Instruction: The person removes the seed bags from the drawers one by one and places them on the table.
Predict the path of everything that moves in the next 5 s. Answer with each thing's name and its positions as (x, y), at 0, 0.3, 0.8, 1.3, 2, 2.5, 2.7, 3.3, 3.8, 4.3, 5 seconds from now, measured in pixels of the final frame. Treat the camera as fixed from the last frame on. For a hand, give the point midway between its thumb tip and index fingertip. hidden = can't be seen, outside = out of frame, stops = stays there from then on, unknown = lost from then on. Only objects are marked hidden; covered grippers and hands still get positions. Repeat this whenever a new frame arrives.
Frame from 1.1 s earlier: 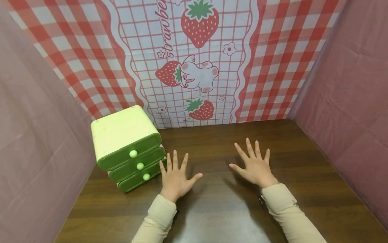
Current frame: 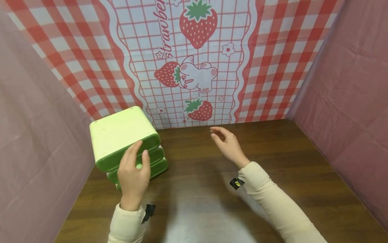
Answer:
light green three-drawer cabinet: (128, 144) (128, 144) (128, 144) (128, 145) (133, 144) (145, 143) (150, 142) (165, 140) (180, 138) (194, 137) (205, 137)
dark green drawer with round knob: (129, 152) (129, 152) (129, 152) (130, 153) (136, 153) (146, 151) (151, 151) (166, 148) (180, 147) (195, 146) (206, 145)
left hand: (148, 145) (113, 150) (101, 159) (105, 161) (114, 161) (125, 158) (130, 156) (144, 152) (159, 148) (173, 147) (184, 148)
right hand: (214, 132) (194, 130) (167, 136) (161, 138) (165, 139) (177, 140) (182, 141) (198, 143) (212, 144) (227, 145) (239, 146)

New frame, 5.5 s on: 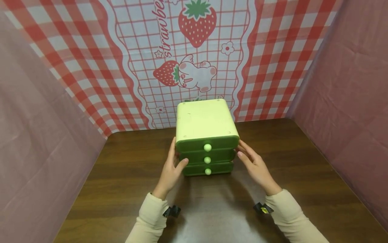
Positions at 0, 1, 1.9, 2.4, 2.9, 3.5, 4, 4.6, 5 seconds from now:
dark green drawer with round knob: (207, 144) (207, 144) (207, 144) (208, 144) (208, 147) (210, 152) (211, 157) (213, 163) (213, 163)
left hand: (185, 147) (180, 136) (181, 130) stops
right hand: (241, 145) (232, 151) (208, 151) (208, 148) (209, 152) (211, 164) (213, 175) (215, 188) (215, 188)

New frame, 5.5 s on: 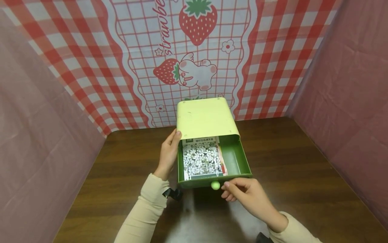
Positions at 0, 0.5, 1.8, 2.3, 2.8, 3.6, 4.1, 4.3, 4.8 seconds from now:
right hand: (226, 187) (243, 164) (211, 156) (211, 157) (209, 156) (213, 145) (217, 144) stops

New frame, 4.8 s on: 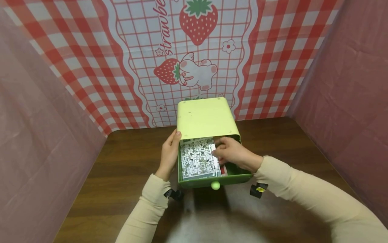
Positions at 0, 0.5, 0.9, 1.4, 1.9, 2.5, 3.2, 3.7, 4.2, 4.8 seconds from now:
seed bag with white flowers: (199, 158) (200, 158) (200, 157) (201, 154) (205, 154) (209, 158) (216, 173) (221, 181) (228, 159) (250, 117)
right hand: (217, 147) (215, 153) (216, 153) (219, 150) (224, 151) (226, 154) (231, 165) (234, 169) (244, 149) (268, 114)

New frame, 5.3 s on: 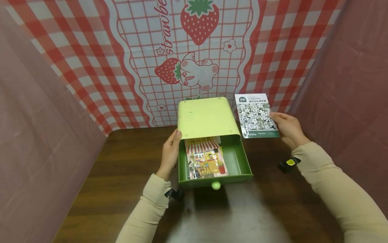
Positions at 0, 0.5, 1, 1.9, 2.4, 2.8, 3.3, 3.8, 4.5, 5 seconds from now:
seed bag with white flowers: (256, 115) (249, 125) (248, 135) (248, 142) stops
right hand: (270, 113) (265, 123) (261, 134) (257, 141) (253, 147) (253, 147) (253, 147) (255, 137) (245, 122) (228, 139)

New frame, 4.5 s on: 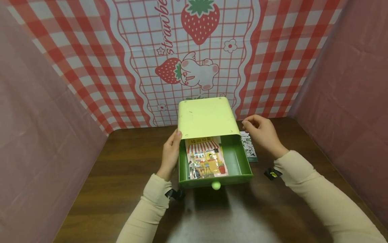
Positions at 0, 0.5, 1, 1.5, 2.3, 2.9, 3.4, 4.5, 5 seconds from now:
right hand: (246, 122) (228, 139) (213, 154) (213, 155) (210, 157) (210, 153) (215, 146) (216, 153) (216, 151)

